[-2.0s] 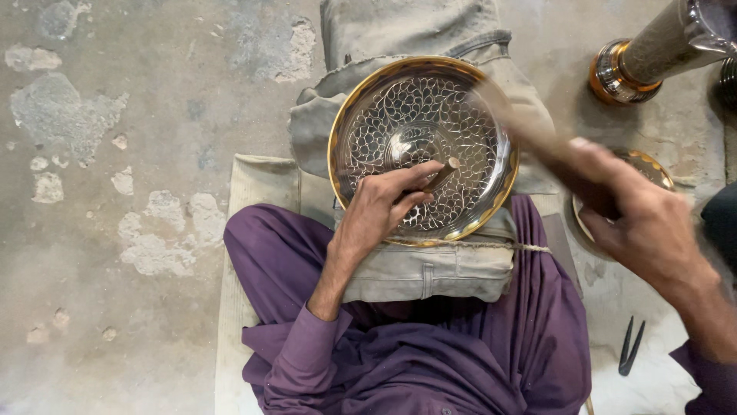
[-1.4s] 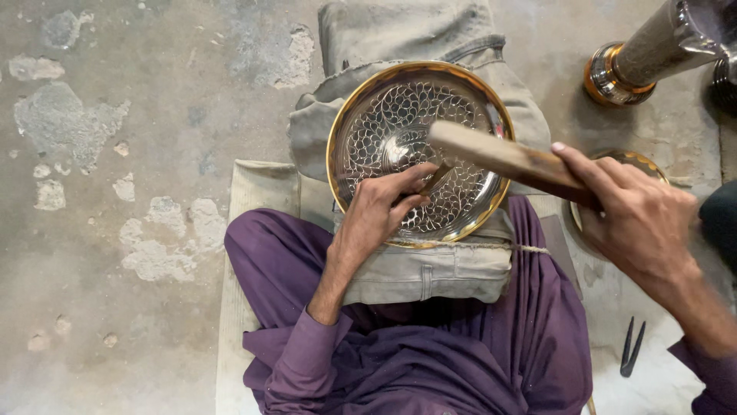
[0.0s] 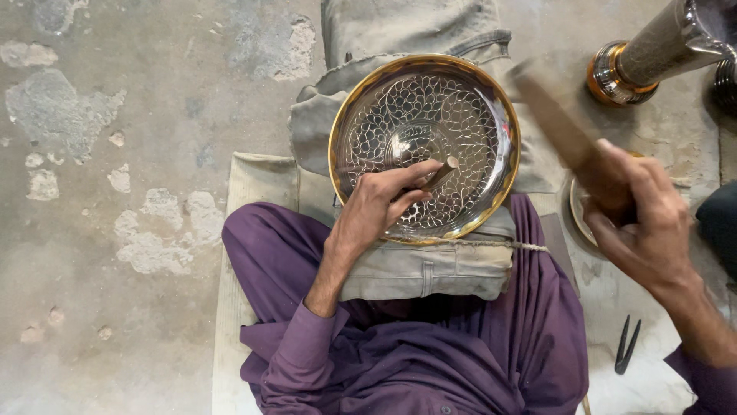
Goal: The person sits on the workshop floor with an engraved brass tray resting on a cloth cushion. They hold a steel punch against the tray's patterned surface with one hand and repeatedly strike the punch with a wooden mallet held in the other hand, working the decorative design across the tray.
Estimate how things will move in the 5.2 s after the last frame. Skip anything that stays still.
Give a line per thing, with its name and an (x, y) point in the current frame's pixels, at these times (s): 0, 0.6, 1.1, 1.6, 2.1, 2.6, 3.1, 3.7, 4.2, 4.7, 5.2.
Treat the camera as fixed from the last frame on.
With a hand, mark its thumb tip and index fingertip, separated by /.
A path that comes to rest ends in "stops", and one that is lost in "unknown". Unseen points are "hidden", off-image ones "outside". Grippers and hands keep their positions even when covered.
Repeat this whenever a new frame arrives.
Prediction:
wooden mallet stick: (578, 152) (557, 174) (588, 156) (566, 173) (579, 177) (551, 163) (534, 157) (550, 152) (550, 156) stops
steel punch: (438, 176) (436, 177) (437, 175) (439, 175) (441, 174) (425, 165) stops
left hand: (425, 195)/(436, 159) (424, 197)/(434, 159) (423, 196)/(433, 159) (424, 195)/(437, 157) (425, 194)/(440, 157) (418, 186)/(423, 150) stops
right hand: (586, 203)/(598, 147) (576, 199)/(578, 149) (576, 200)/(586, 150) (580, 205)/(582, 153) (570, 207)/(581, 160) (576, 208)/(579, 151) (579, 185)/(569, 129) (586, 183)/(576, 129) (578, 185)/(571, 134) (583, 183)/(575, 131) (584, 186)/(568, 133)

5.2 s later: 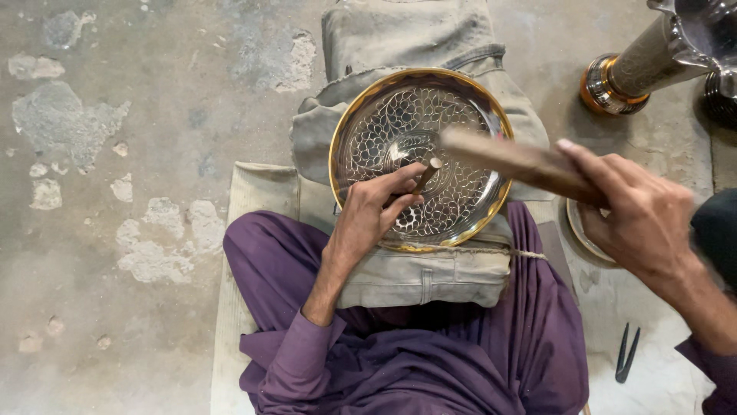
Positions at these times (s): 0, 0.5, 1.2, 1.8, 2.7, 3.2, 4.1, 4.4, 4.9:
wooden mallet stick: (545, 172) (549, 170) (537, 179) (563, 158) (534, 178) (536, 182) (548, 189) (555, 161) (537, 158)
right hand: (577, 196)/(560, 146) (574, 199)/(564, 146) (576, 202)/(561, 154) (579, 201)/(574, 150) (573, 202)/(561, 157) (571, 204)/(567, 157) (563, 207)/(571, 168) (572, 209)/(579, 155) (571, 201)/(570, 140)

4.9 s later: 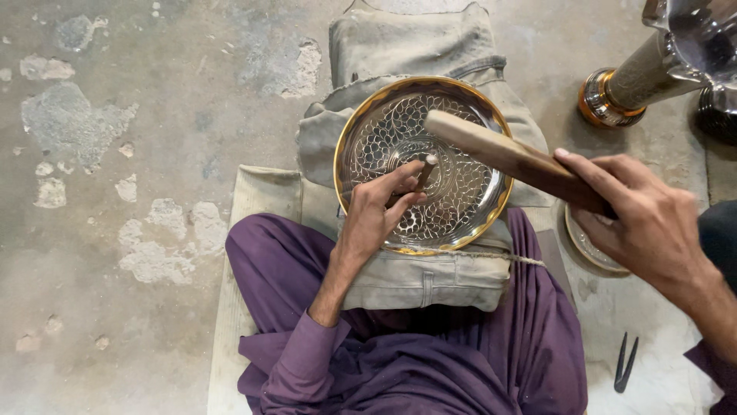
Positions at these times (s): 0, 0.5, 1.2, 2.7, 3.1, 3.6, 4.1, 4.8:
wooden mallet stick: (534, 168) (524, 161) (532, 171) (539, 168) (542, 185) (546, 179) (549, 168) (546, 165)
right hand: (568, 211)/(566, 152) (569, 187)/(553, 139) (581, 196)/(560, 140) (580, 199)/(564, 148) (582, 213)/(559, 162) (584, 199)/(563, 157) (586, 207)/(571, 150) (586, 198)/(575, 145)

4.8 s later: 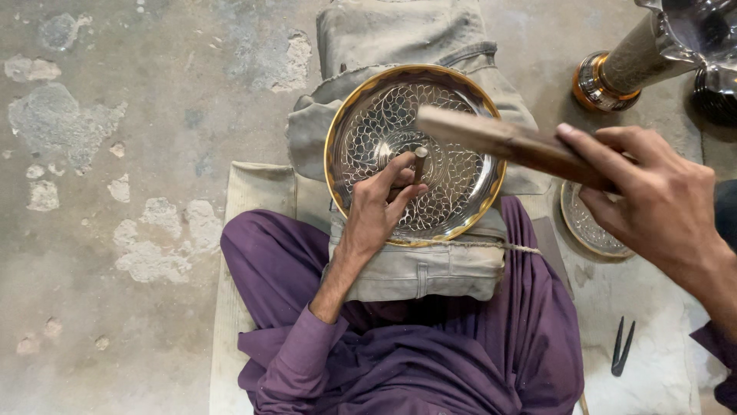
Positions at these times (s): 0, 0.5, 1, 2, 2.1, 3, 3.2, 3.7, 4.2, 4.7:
wooden mallet stick: (537, 153) (530, 155) (534, 156) (547, 147) (536, 164) (534, 164) (536, 166) (536, 165) (554, 140) (553, 139)
right hand: (577, 185)/(564, 133) (581, 179)/(570, 124) (582, 188)/(570, 136) (583, 193)/(574, 137) (583, 194)/(573, 140) (579, 201)/(567, 142) (578, 198)/(569, 140) (584, 191)/(576, 134) stops

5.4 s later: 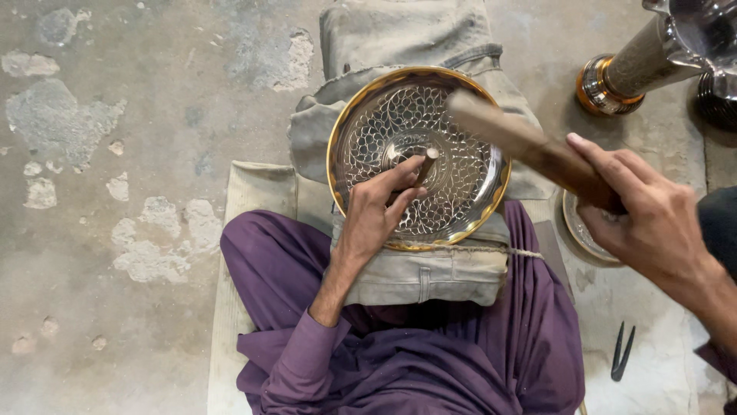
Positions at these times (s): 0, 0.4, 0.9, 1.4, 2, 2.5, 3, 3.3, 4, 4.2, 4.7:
wooden mallet stick: (547, 159) (539, 171) (628, 180) (550, 186) (540, 201) (540, 204) (550, 200) (537, 222) (562, 203) (549, 213) (535, 222)
steel punch: (424, 169) (416, 177) (433, 201) (434, 199) (436, 200) (436, 201) (437, 203) (437, 204) (440, 206) stops
left hand: (418, 190)/(419, 154) (417, 196)/(419, 160) (424, 225)/(433, 188) (422, 224)/(433, 186) (424, 223)/(434, 186) (425, 225)/(437, 188) (425, 226)/(439, 189) stops
right hand: (581, 198)/(570, 142) (577, 212)/(574, 156) (526, 247)/(537, 209) (560, 237)/(561, 178) (563, 236)/(557, 184) (566, 239)/(562, 188) (561, 241)/(567, 194) (556, 250)/(556, 201) (561, 247)/(569, 196) (558, 247)/(563, 200) (558, 257)/(558, 207)

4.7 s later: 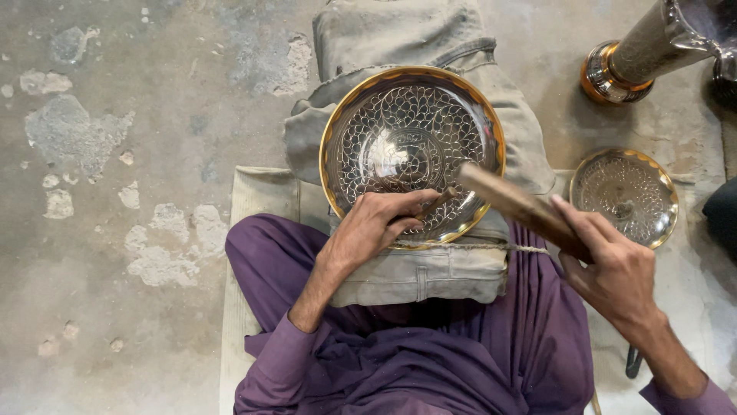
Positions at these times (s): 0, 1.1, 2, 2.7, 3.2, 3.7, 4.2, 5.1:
wooden mallet stick: (536, 216) (537, 224) (551, 201) (594, 184) (543, 149) (515, 148) (524, 146) (504, 141)
steel punch: (438, 203) (431, 206) (425, 206) (406, 198) (402, 196) stops
left hand: (420, 226)/(437, 188) (417, 228)/(433, 192) (412, 228)/(425, 191) (409, 220)/(408, 182) (414, 219)/(401, 183) (410, 216)/(394, 183) (410, 216)/(395, 184) (411, 216)/(399, 180)
right hand: (561, 250)/(558, 199) (563, 252)/(556, 200) (557, 244)/(553, 194) (563, 238)/(576, 195) (529, 218)/(542, 172) (545, 179)/(512, 122) (543, 159)/(499, 119) (536, 165)/(500, 107)

